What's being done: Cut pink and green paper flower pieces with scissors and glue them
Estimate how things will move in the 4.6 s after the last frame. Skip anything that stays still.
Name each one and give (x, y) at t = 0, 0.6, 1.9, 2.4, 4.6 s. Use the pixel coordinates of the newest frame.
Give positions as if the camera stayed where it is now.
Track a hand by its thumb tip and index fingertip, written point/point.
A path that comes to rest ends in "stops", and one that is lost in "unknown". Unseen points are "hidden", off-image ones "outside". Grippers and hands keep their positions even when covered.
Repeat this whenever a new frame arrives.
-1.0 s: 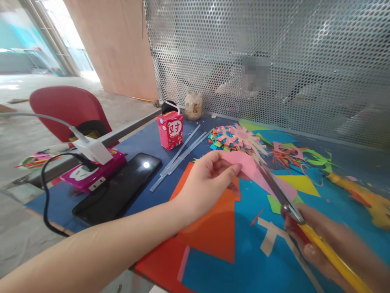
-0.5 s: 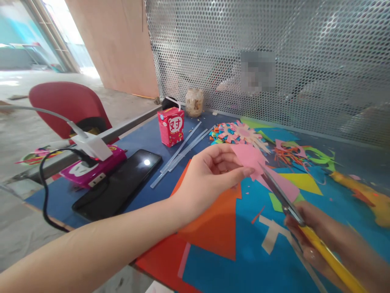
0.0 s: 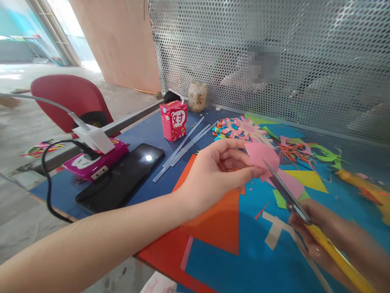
pink paper piece: (271, 166) (269, 166) (266, 168) (263, 162) (265, 169)
left hand: (266, 170)/(253, 150) (269, 170)/(257, 160) (259, 166)/(254, 167) (261, 159)/(249, 155) (271, 176)/(261, 172)

